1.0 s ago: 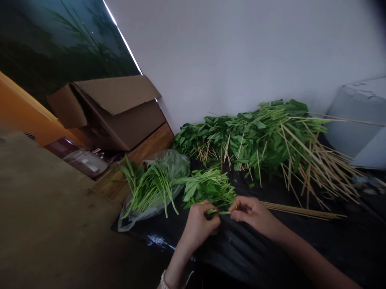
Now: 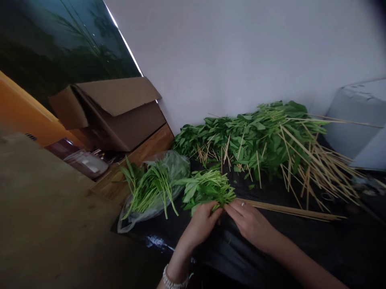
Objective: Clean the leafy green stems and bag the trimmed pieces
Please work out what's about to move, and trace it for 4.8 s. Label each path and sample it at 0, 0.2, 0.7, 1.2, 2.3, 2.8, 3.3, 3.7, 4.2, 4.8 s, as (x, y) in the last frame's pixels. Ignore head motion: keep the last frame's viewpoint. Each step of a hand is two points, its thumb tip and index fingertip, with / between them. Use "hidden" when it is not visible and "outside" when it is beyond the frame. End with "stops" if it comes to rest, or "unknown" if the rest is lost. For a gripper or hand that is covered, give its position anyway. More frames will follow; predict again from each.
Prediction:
leafy green stem bunch: hidden hidden hidden hidden (162, 177) (211, 176) (213, 174) (208, 181) (205, 191) (206, 203)
left hand: (223, 208)/(221, 221) (226, 213)/(222, 224) (208, 195)/(212, 204) (219, 175)/(215, 166) (166, 188)/(172, 189) (220, 198)/(222, 192) (221, 202)/(219, 191) (193, 184)/(197, 178) (197, 190)/(201, 189) (198, 205)/(202, 207)
right hand: (232, 215)/(224, 215) (232, 215)/(227, 216) (232, 204)/(231, 214) (231, 206)/(229, 215) (224, 224)/(218, 222) (228, 215)/(220, 206) (229, 209)/(229, 215) (230, 207)/(229, 211) (232, 206)/(227, 208) (234, 203)/(228, 203)

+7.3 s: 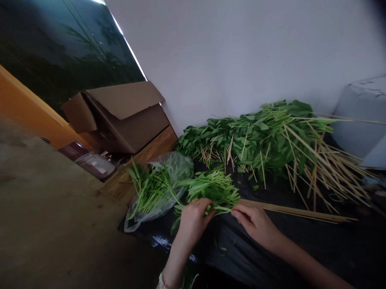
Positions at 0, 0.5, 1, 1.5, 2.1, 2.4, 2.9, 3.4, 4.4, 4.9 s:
leafy green stem bunch: (213, 210) (211, 212) (209, 218) (212, 220) (211, 223) (211, 221) (219, 215) (220, 213) (212, 210) hidden
left hand: (214, 210)/(212, 208) (207, 212)/(210, 212) (188, 192)/(193, 195) (217, 215)/(223, 214) (199, 205)/(202, 208) (208, 200)/(212, 204) (225, 217)/(225, 220) (225, 212)/(229, 219) (198, 184)/(200, 179) (175, 204)/(178, 198)
right hand: (233, 211)/(233, 220) (231, 216)/(230, 223) (233, 217)/(228, 218) (234, 218)/(228, 218) (236, 217)/(230, 219) (233, 219)/(229, 220) (237, 220)/(229, 220) (235, 211)/(236, 223) (236, 211)/(235, 220) (228, 241)/(219, 237)

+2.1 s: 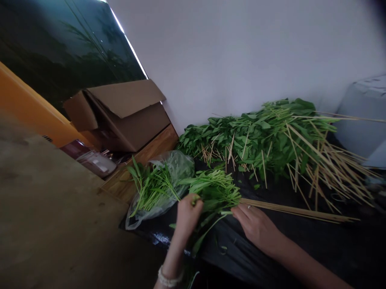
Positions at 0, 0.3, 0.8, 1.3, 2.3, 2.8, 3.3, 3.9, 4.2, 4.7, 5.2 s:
leafy green stem bunch: (211, 222) (212, 220) (219, 214) (220, 212) (212, 209) hidden hidden hidden hidden hidden hidden
leafy green stem bunch: hidden hidden hidden hidden hidden (161, 189) (208, 190) (212, 194) (214, 198) (214, 203) (216, 204)
left hand: (199, 204)/(203, 207) (208, 199)/(213, 203) (226, 216)/(226, 219) (226, 212)/(230, 218) (199, 183)/(201, 178) (175, 202)/(179, 197) (230, 207)/(236, 200) (190, 195)/(191, 192) (204, 198)/(207, 196) (209, 204)/(210, 202) (212, 209)/(213, 208)
right hand: (236, 216)/(230, 218) (233, 218)/(230, 219) (237, 219)/(230, 219) (235, 210)/(237, 222) (236, 210)/(235, 220) (228, 240)/(219, 236) (231, 210)/(227, 209) (246, 191)/(243, 198) (246, 193)/(241, 197) (243, 196)/(238, 199) (245, 194)/(241, 200)

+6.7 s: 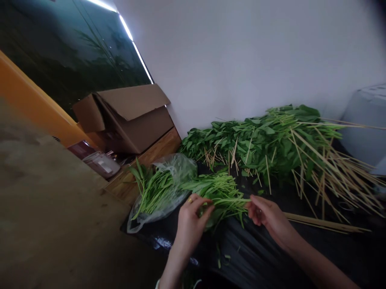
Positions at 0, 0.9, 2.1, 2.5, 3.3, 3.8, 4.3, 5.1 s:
leafy green stem bunch: (221, 201) (218, 206) (217, 215) (215, 218) (221, 218) (220, 226) (220, 221) (219, 207)
left hand: (210, 205)/(210, 203) (187, 197)/(190, 202) (201, 206)/(203, 210) (188, 195)/(193, 202) (221, 223)/(224, 222) (223, 230)/(227, 230) (221, 226)/(225, 231) (166, 186)/(170, 190)
right hand: (249, 195)/(246, 208) (246, 201)/(245, 214) (239, 210)/(240, 225) (238, 212)/(239, 224) (238, 214)/(239, 227) (235, 217)/(239, 231) (235, 218)/(240, 232) (242, 206)/(243, 220)

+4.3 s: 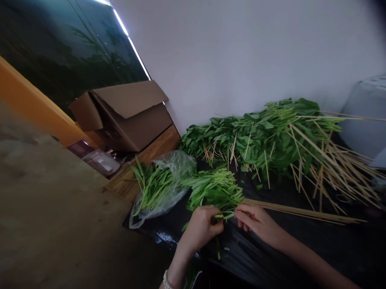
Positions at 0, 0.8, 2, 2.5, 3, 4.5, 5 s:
leafy green stem bunch: (220, 216) (218, 202) (221, 211) (213, 215) (215, 210) hidden hidden
leafy green stem bunch: hidden hidden hidden hidden hidden (152, 194) (153, 169)
left hand: (220, 221)/(224, 225) (165, 183)/(169, 187) (222, 219)/(226, 230) (177, 215)/(181, 210) (202, 209)/(205, 200) (146, 208)/(143, 205) (143, 183)/(149, 182)
right hand: (233, 212)/(239, 226) (240, 201)/(241, 214) (235, 209)/(237, 222) (232, 217)/(232, 223) (235, 210)/(230, 211) (231, 225)/(228, 230) (231, 222)/(228, 227)

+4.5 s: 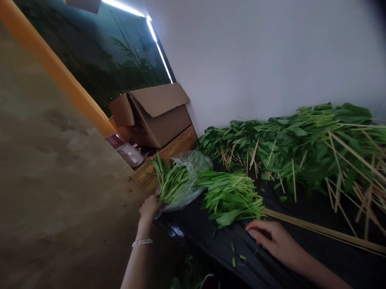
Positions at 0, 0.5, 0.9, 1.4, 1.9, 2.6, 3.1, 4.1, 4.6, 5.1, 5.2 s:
leafy green stem bunch: (169, 189) (175, 165) (237, 186) (247, 190) (261, 184) (246, 199) (245, 205) (241, 216) (241, 218) stops
left hand: (164, 200)/(160, 197) (166, 176)/(171, 177) (261, 206)/(262, 212) (279, 216)/(276, 229) (237, 189)/(240, 198) (228, 198)/(229, 196) (225, 202)/(228, 199) (227, 217)/(230, 216) (223, 218)/(228, 222) (220, 200)/(221, 205) (236, 213)/(234, 214)
right hand: (249, 232)/(246, 237) (250, 229)/(246, 233) (262, 208)/(254, 200) (269, 219)/(256, 206) (287, 193)/(282, 193) (274, 206)/(268, 202) (271, 208)/(266, 208) (260, 216)/(259, 220) (257, 218)/(255, 220) (261, 211)/(260, 214) (261, 211)/(259, 215)

